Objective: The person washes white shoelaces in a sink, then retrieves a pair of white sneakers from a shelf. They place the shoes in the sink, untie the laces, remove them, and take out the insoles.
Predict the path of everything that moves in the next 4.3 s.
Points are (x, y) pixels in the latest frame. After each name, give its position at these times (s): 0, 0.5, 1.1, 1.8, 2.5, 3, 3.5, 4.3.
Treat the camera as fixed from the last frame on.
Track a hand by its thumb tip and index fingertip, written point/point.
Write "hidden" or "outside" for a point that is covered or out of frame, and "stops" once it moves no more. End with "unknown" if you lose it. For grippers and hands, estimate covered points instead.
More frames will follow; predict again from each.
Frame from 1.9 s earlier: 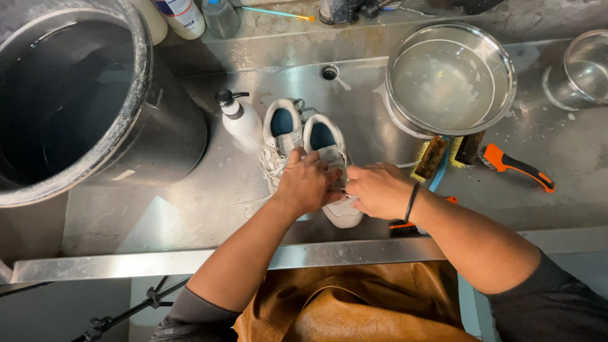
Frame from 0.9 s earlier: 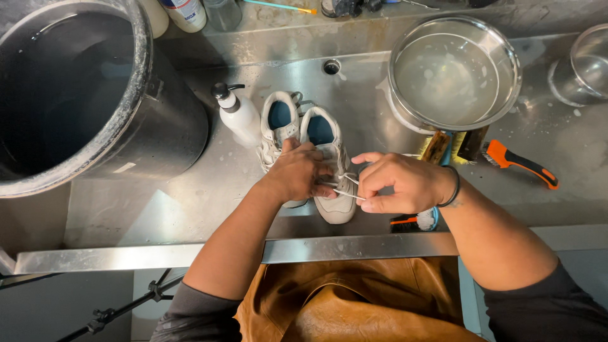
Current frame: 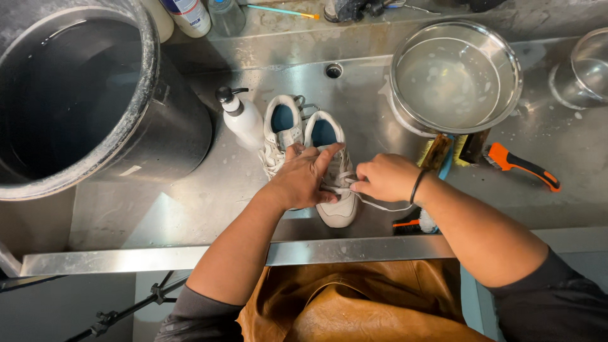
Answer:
white shoelace: (353, 190) (430, 189) (330, 189) (341, 200) (341, 193) (345, 191) (354, 186) (357, 170)
left hand: (335, 209)/(340, 151) (336, 205)/(342, 146) (327, 170)/(330, 155) (330, 212)/(343, 197) (341, 201)/(340, 196) (331, 204)/(335, 199) (330, 195)/(340, 184) (343, 202)/(351, 160)
right hand: (355, 192)/(367, 189) (511, 176)/(497, 189) (340, 195)/(337, 193) (354, 213)/(352, 209) (339, 203)/(347, 200) (346, 188)/(341, 184) (351, 180)/(349, 178) (343, 177)/(343, 177)

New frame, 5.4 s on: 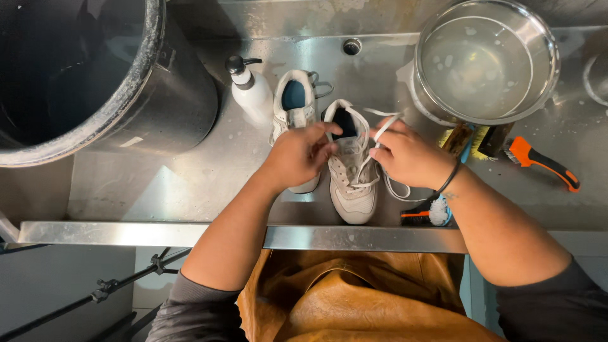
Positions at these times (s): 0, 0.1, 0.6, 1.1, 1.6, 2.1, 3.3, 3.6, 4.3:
white sneaker: (351, 162) (351, 163) (351, 162) (350, 159) (366, 182) stops
white shoelace: (376, 152) (376, 155) (369, 159) (429, 211) (377, 173) (375, 117) (361, 150) hidden hidden
left hand: (335, 153)/(339, 139) (346, 175)/(355, 160) (352, 217)/(356, 173) (356, 213)/(368, 168) (375, 203)/(355, 214) (348, 145)/(364, 139) (354, 133)/(358, 137) (367, 126)/(382, 132) (330, 108)/(369, 97)
right hand: (374, 155)/(369, 137) (385, 152)/(390, 137) (361, 195)/(367, 191) (524, 253)/(534, 222) (388, 116)/(371, 120) (389, 127)/(399, 167) (377, 171)/(372, 159) (359, 182)/(349, 130) (347, 172)/(344, 138)

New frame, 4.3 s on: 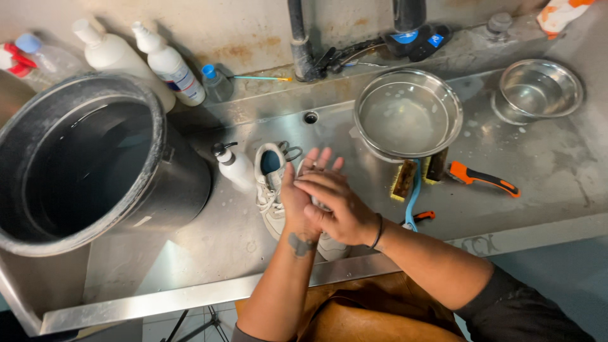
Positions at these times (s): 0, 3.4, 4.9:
white sneaker: (328, 233) (328, 233) (321, 211)
left hand: (293, 168)/(320, 155) (293, 182)/(292, 174) (299, 212)/(303, 181)
right hand: (306, 212)/(298, 188) (508, 70)/(498, 67) (325, 209)/(322, 205)

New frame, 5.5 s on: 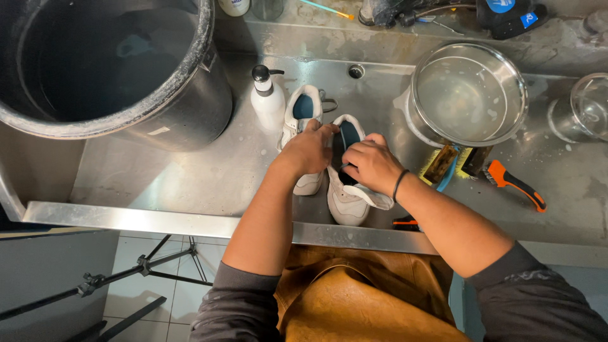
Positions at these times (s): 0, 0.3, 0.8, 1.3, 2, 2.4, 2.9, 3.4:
white sneaker: (349, 173) (348, 174) (347, 171) (350, 174) (345, 169) (346, 170) (404, 91) (422, 88)
blue insole: (348, 139) (350, 138) (354, 141) (353, 126) (238, 156) (226, 165) stops
left hand: (329, 157)/(336, 137) (347, 142)/(341, 147) (346, 149)/(342, 146) (341, 118)/(334, 123) (232, 151)/(229, 146) (269, 159)/(265, 131) (305, 142)/(309, 125) (303, 149)/(308, 145)
right hand: (345, 173)/(349, 169) (343, 169)/(346, 171) (356, 180)/(365, 181) (358, 200)/(368, 196) (355, 168)/(359, 157) (361, 190)/(354, 188) (442, 101)/(407, 100) (437, 116)/(412, 106)

